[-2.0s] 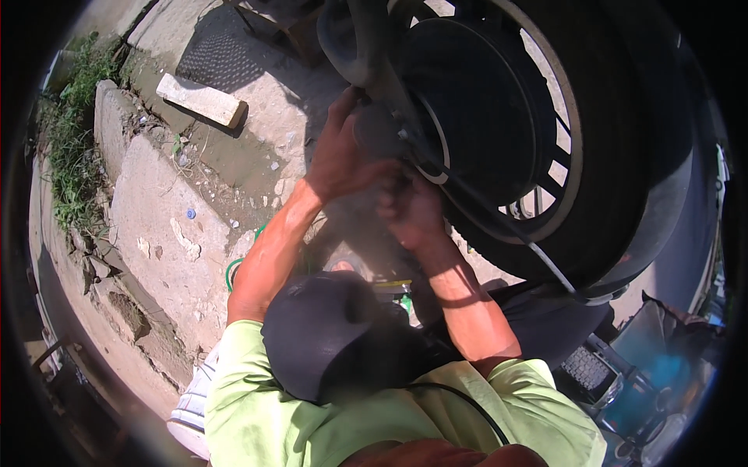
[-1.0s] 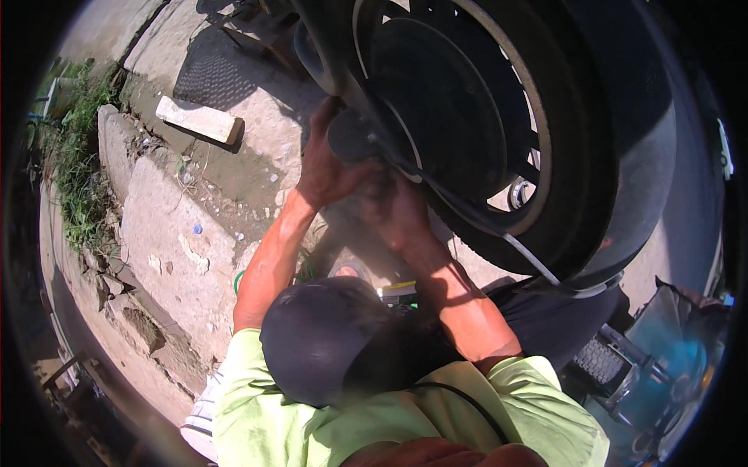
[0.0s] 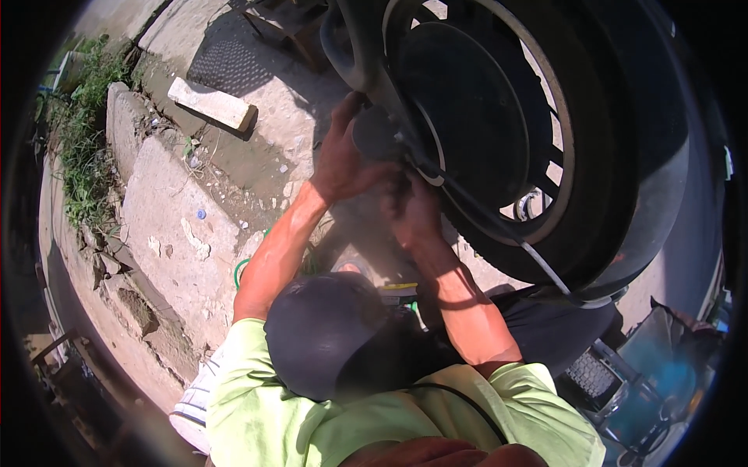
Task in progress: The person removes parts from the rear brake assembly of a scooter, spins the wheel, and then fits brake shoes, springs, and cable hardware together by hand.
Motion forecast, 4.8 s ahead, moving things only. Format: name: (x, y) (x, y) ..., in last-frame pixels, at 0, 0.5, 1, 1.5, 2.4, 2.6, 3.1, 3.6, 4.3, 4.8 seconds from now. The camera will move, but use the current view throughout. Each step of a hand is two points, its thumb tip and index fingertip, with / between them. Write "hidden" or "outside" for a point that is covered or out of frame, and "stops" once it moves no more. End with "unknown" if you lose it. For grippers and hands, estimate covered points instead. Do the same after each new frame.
left hand: (392, 163)/(388, 121) (397, 164)/(384, 111) (399, 166)/(385, 110) (394, 164)/(380, 112) stops
right hand: (406, 160)/(394, 178) (411, 161)/(398, 177) (411, 162)/(403, 173) (412, 163)/(408, 178) (411, 164)/(410, 174) (411, 165)/(400, 173) (415, 167)/(403, 174) (417, 165)/(404, 170) (408, 160)/(407, 167) (413, 162)/(412, 172)

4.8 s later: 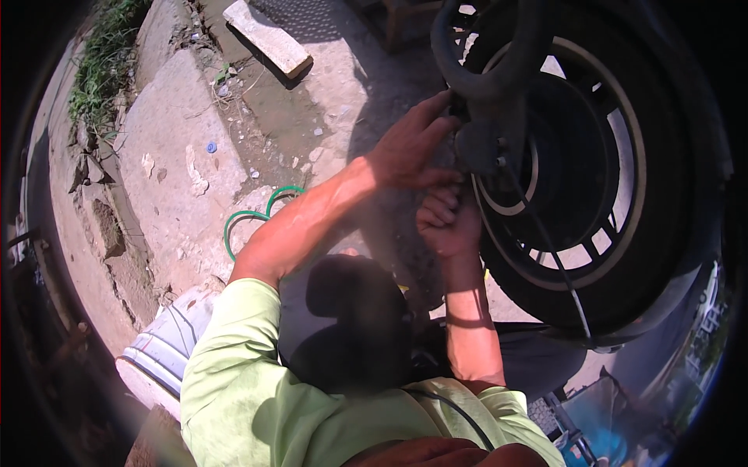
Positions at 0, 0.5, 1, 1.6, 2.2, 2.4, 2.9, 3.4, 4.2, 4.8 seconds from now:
left hand: (457, 177)/(464, 117) (424, 177)/(416, 132) (426, 169)/(422, 135) (394, 60)/(382, 73) unknown
right hand: (462, 177)/(461, 187) (473, 227)/(470, 227) (461, 272)/(454, 265) (434, 274)/(432, 277) (498, 355)/(498, 370) (555, 373)/(553, 387) (556, 342)/(552, 351) (508, 286)/(489, 289) (495, 252)/(472, 248) (496, 257)/(471, 248)

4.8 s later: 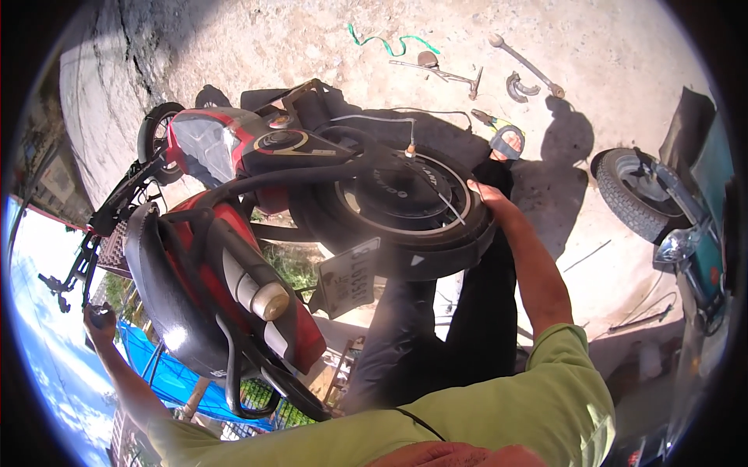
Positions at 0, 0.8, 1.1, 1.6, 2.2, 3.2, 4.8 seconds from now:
scooter rear wheel: (397, 196) (399, 193) (395, 194) (391, 195) (399, 195) (393, 193) (396, 215)
left hand: (106, 311)/(89, 304) (114, 312)/(93, 305) (112, 316)/(91, 307) (93, 314)/(91, 305) (107, 312)/(101, 302) (102, 313)/(93, 306) (139, 328)/(143, 318)
right hand: (469, 180)/(458, 186) (472, 181)/(464, 189) (461, 170)/(456, 184) (465, 178)/(455, 186) (469, 175)/(460, 182) (478, 199)/(468, 211) (497, 212)/(500, 210)

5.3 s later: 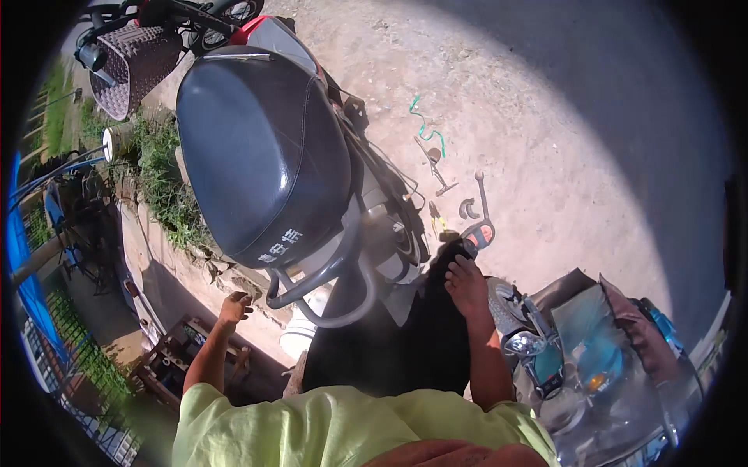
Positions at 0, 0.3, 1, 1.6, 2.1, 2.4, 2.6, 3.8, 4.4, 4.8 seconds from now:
T-handle socket wrench: (435, 169) (435, 169) (435, 169) (435, 169) (435, 169) (435, 169) (435, 169) (446, 166) (452, 185) (452, 185)
rounded metal cover plate: (434, 154) (434, 154) (434, 154) (434, 154) (434, 154) (434, 154) (434, 154) (434, 154) (450, 154) (437, 179)
left hand: (249, 296)/(249, 296) (285, 330)/(289, 331) (435, 337)/(433, 336) (454, 239)/(453, 236) (494, 190)/(491, 188) (461, 178)/(461, 176) (438, 178)/(437, 178) (451, 179)/(450, 180) (433, 189)/(431, 188) (435, 185)/(431, 186)
right hand: (470, 266)/(458, 258) (470, 266)/(460, 264) (558, 246)/(548, 252) (591, 183)/(571, 199) (535, 106)/(538, 124) (420, 115)/(424, 120) (413, 152)/(412, 154) (418, 157)/(422, 155) (447, 153)/(443, 155) (429, 179)/(428, 179)

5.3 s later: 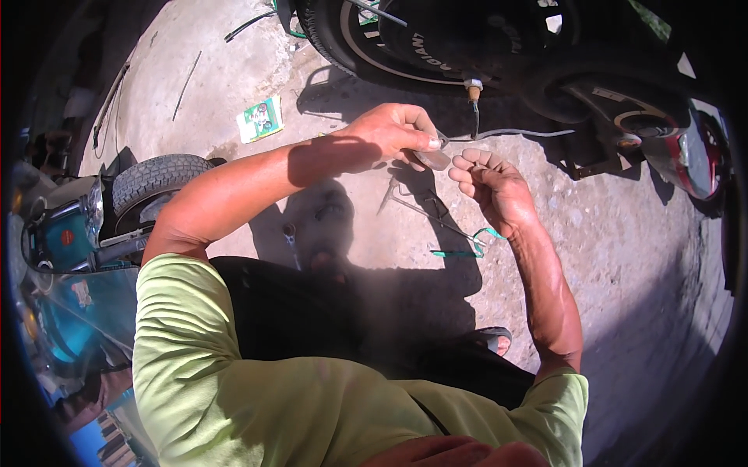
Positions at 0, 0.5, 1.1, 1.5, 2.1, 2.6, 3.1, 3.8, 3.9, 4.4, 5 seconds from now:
rounded metal cover plate: (432, 158) (446, 152) (478, 138) (474, 106) (471, 103) (471, 95) (475, 90) (476, 91) (474, 91) stops
thin metal fender stay rod: (380, 13) (380, 13) (380, 13) (380, 13) (380, 13) (380, 13) (362, 5) (378, 10) (376, 13) (367, 8) (366, 8)
left hand: (435, 142)/(432, 144) (453, 156)/(448, 154) (434, 115)/(439, 128) (458, 91)/(468, 107) (471, 96)/(474, 113) (474, 95)/(476, 115) (453, 43)/(441, 63) (442, 31)/(438, 62) (435, 37)/(424, 66) (440, 45)/(433, 63) (444, 48)/(444, 59)
right hand: (477, 168)/(465, 155) (464, 160)/(460, 145) (504, 142)/(499, 120) (505, 111)/(502, 98) (496, 98)/(503, 97) (492, 89)/(502, 90) (493, 83)/(505, 82) (494, 81)/(504, 85) (494, 80)/(504, 84) (494, 80)/(501, 86) (495, 74)/(499, 97)

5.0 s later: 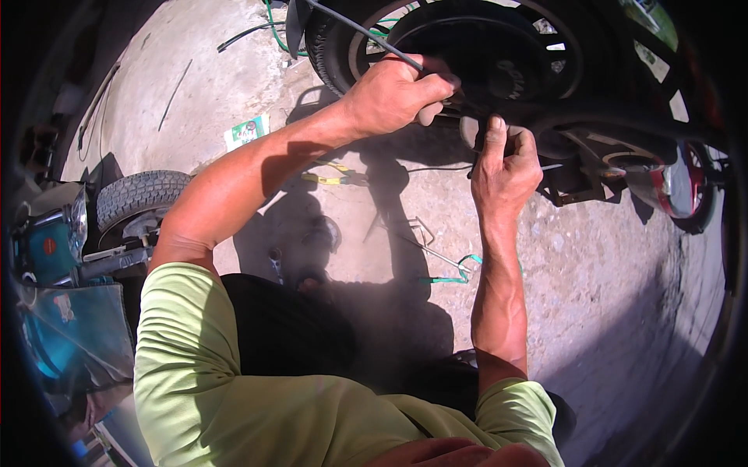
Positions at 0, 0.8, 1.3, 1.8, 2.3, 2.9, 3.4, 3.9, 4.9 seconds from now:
left hand: (452, 91)/(450, 100) (466, 124)/(455, 93) (470, 126)/(462, 122) (467, 121)/(449, 142) (468, 125)/(464, 143) (470, 124)/(460, 146) (470, 126)/(462, 147) (467, 126)/(458, 145) (472, 128)/(465, 148)

